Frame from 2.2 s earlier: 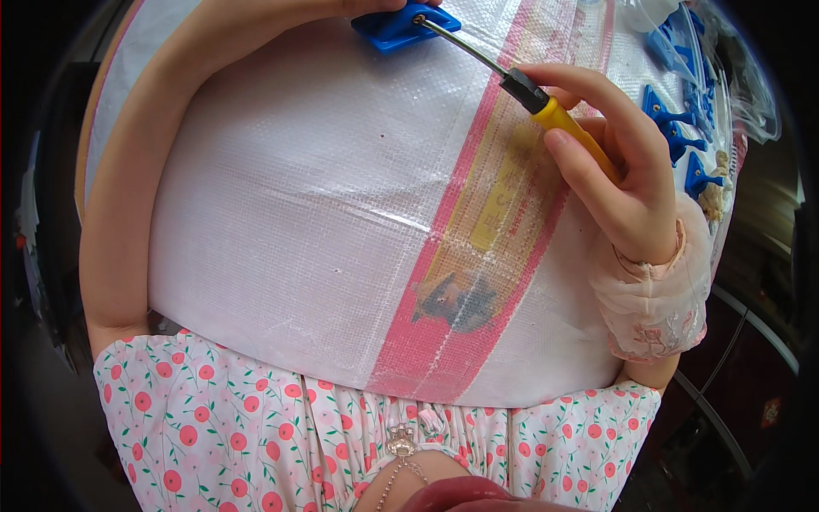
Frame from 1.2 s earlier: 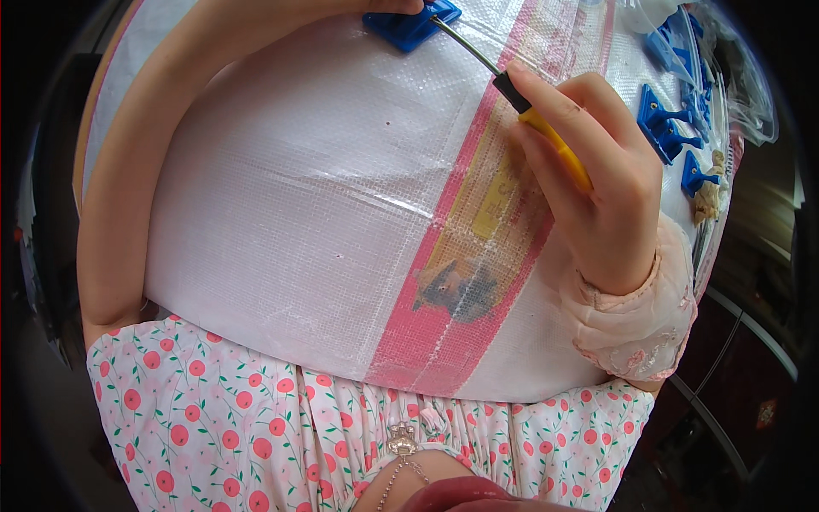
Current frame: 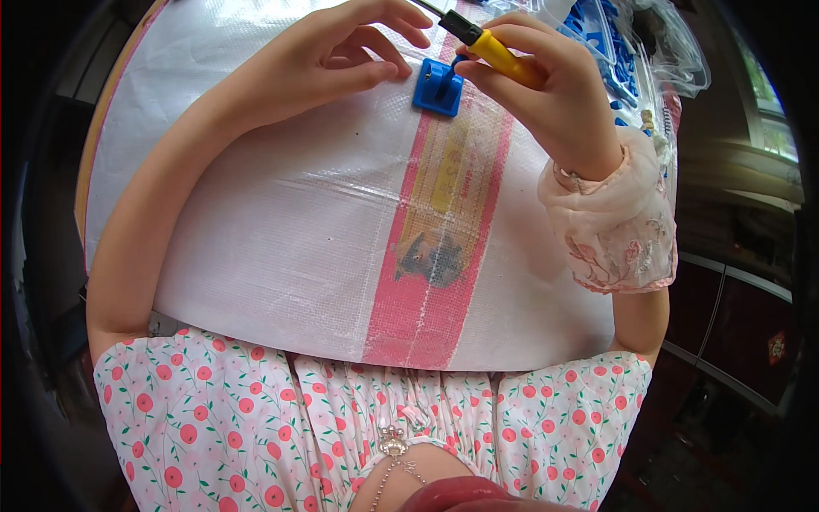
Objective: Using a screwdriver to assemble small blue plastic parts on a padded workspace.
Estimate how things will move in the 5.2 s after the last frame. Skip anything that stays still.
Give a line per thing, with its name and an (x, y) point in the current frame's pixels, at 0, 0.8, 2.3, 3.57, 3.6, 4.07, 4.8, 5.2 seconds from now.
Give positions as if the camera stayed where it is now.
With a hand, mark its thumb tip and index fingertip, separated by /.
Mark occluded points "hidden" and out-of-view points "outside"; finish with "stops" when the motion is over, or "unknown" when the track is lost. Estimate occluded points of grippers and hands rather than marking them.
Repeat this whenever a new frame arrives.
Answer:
yellow-handled screwdriver: (473, 37) (625, 102) (608, 111) (490, 122) (485, 133) (476, 143) (458, 145) (461, 139)
blue plastic lever assembly: (439, 87) (607, 126) (597, 120) stops
blue plastic lever assembly: (607, 141) (607, 141) (588, 136) (331, 106) (340, 104) (332, 100) (339, 99) (345, 101)
left hand: (388, 76)/(410, 40) (353, 109)/(376, 76) (343, 120)/(367, 86) (388, 126)/(397, 70) (385, 130)/(396, 70) (358, 138)/(394, 89) (354, 119)/(383, 79) (350, 125)/(366, 94)
right hand: (465, 81)/(460, 48) (616, 117)/(617, 107) (606, 129)/(607, 112) (472, 156)/(476, 116) (474, 160)/(478, 120) (492, 168)/(473, 128) (466, 173)/(459, 131) (464, 167)/(455, 127)

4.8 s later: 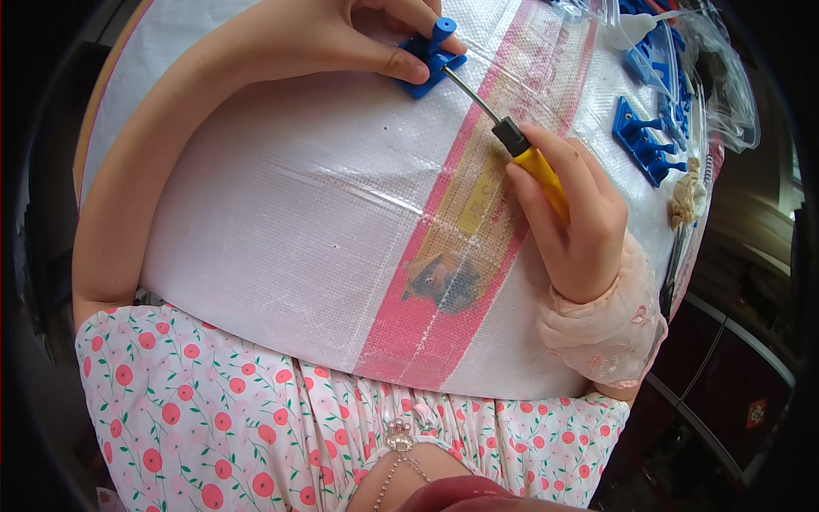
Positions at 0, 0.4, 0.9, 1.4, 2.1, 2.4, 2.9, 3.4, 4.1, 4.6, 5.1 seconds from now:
yellow-handled screwdriver: (518, 145) (525, 141) (520, 140) (520, 138) (534, 128) (533, 132) (513, 135) (538, 95) (532, 135) (521, 140) (513, 138)
blue plastic lever assembly: (430, 63) (431, 67) (429, 64) (432, 60) (445, 48) (440, 56) (425, 57) (432, 30) (442, 62) (428, 70) (420, 70)
left hand: (420, 87)/(460, 55) (415, 92)/(439, 65) (415, 86)/(406, 69) (423, 87)/(462, 56) (438, 67)/(472, 43) (430, 75)/(457, 50) (429, 78)/(453, 51) (441, 53)/(468, 27) (443, 86)/(467, 54) (426, 94)/(451, 61) (421, 92)/(451, 59)
right hand: (517, 174)/(525, 132) (520, 169)/(522, 127) (519, 166)/(522, 121) (527, 164)/(522, 114) (541, 159)/(537, 119) (529, 155)/(536, 115) (520, 157)/(517, 111) (570, 126)/(542, 86) (540, 167)/(536, 131) (518, 164)/(514, 123) (521, 161)/(517, 116)

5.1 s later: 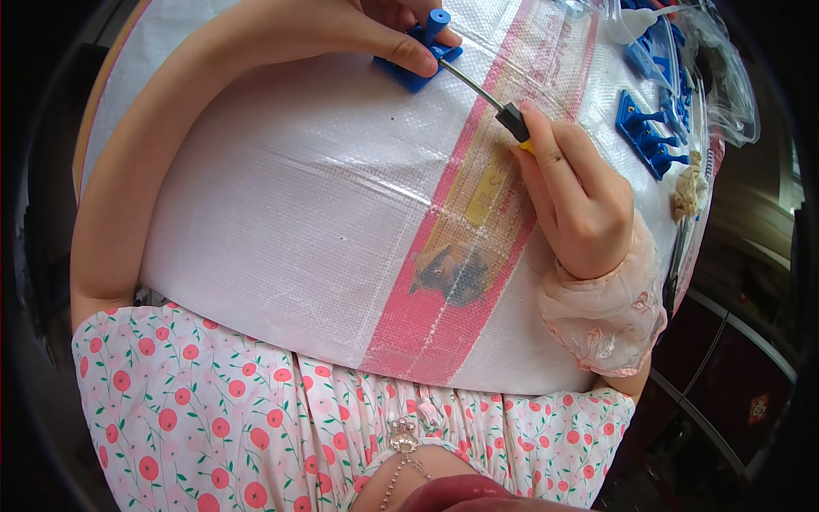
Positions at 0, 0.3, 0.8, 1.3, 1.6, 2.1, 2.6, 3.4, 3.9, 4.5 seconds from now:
yellow-handled screwdriver: (520, 129) (525, 125) (536, 126) (524, 126) (507, 132) (511, 124) (517, 120) (534, 114) (541, 131) (534, 129)
left hand: (422, 80)/(454, 45) (433, 72)/(458, 44) (439, 72)/(433, 44) (436, 67)/(448, 43) (428, 73)/(458, 41) (424, 70)/(449, 42) (416, 73)/(416, 40) (401, 55)/(428, 40) (403, 62)/(423, 46) (407, 65)/(424, 47)
right hand: (528, 153)/(525, 107) (534, 149)/(527, 100) (548, 149)/(530, 97) (526, 158)/(521, 109) (507, 156)/(508, 108) (525, 160)/(514, 101) (533, 168)/(519, 112) (534, 135)/(549, 105) (546, 160)/(558, 130) (538, 157)/(552, 130)

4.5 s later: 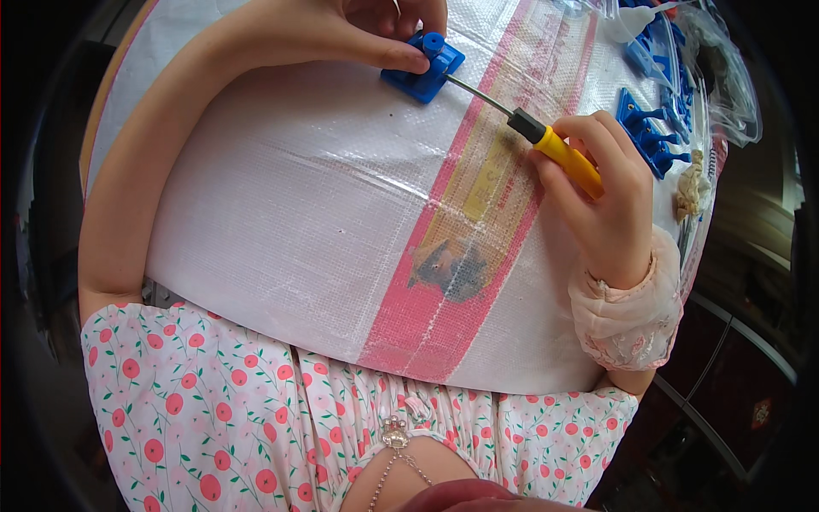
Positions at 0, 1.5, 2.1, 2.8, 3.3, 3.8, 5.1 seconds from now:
blue plastic lever assembly: (424, 69) (424, 68) (423, 70) (424, 71) (411, 73) (403, 73) (421, 65)
left hand: (413, 74)/(429, 56) (421, 75)/(425, 56) (426, 77)/(431, 56) (416, 79)/(421, 58) (413, 81)/(389, 53) (402, 86)/(385, 57) (411, 76)/(434, 47)
right hand: (541, 160)/(553, 133) (526, 157)/(550, 134) (544, 141)/(562, 125) (534, 151)/(547, 127) (527, 158)/(533, 128) (544, 128)/(526, 136) (538, 167)/(537, 130)

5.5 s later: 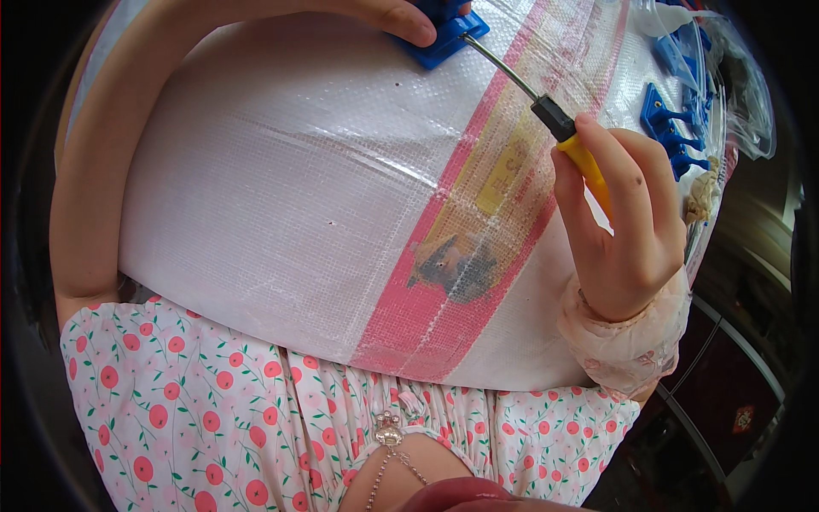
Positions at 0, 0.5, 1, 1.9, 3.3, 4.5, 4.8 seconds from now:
yellow-handled screwdriver: (562, 128) (545, 128) (568, 109) (560, 109) (577, 127) (564, 130) (562, 128)
blue plastic lever assembly: (439, 32) (433, 35) (428, 29) (439, 21) (457, 44) (458, 43) (449, 44)
left hand: (420, 50)/(453, 12) (418, 58)/(421, 15) (411, 48)/(404, 9) (439, 47)/(415, 2) (438, 94)/(482, 29) (453, 97)/(491, 40) (428, 78)/(464, 38)
right hand: (562, 158)/(574, 117) (551, 160)/(558, 121) (579, 138)/(582, 99) (595, 103)/(543, 90) (584, 170)/(585, 122) (565, 161)/(567, 114) (563, 159)/(565, 115)

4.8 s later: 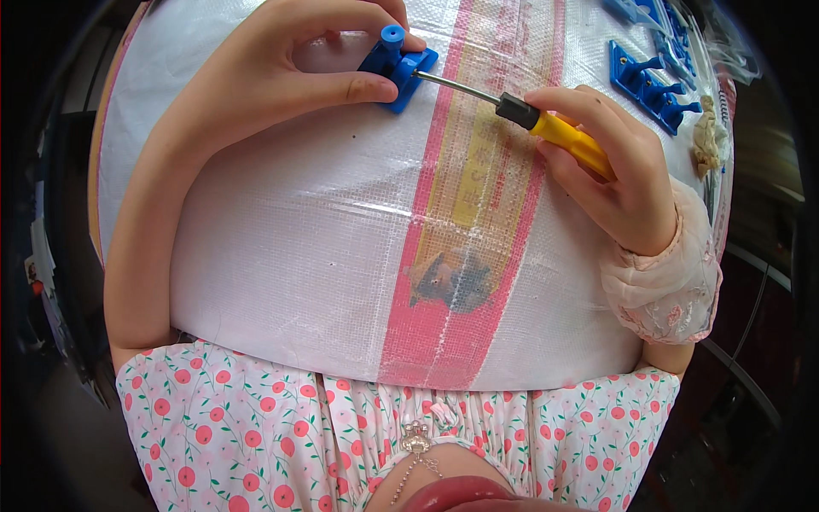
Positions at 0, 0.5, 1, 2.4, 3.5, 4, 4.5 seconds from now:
yellow-handled screwdriver: (530, 116) (523, 124) (502, 122) (509, 113) (509, 104) (558, 71) (565, 66)
blue plastic lever assembly: (398, 70) (399, 68) (377, 64) (384, 57) (382, 55) (367, 59) (370, 56)
left hand: (388, 109)/(411, 60) (397, 108)/(416, 56) (375, 108)/(400, 52) (378, 96)/(409, 41) (372, 89)/(393, 33) (340, 95)/(385, 39) (336, 87)/(370, 37)
right hand: (543, 147)/(526, 103) (544, 155)/(519, 121) (521, 155)/(505, 104) (522, 145)/(507, 100) (529, 125)/(504, 91) (591, 140)/(610, 46) (611, 127)/(546, 79)

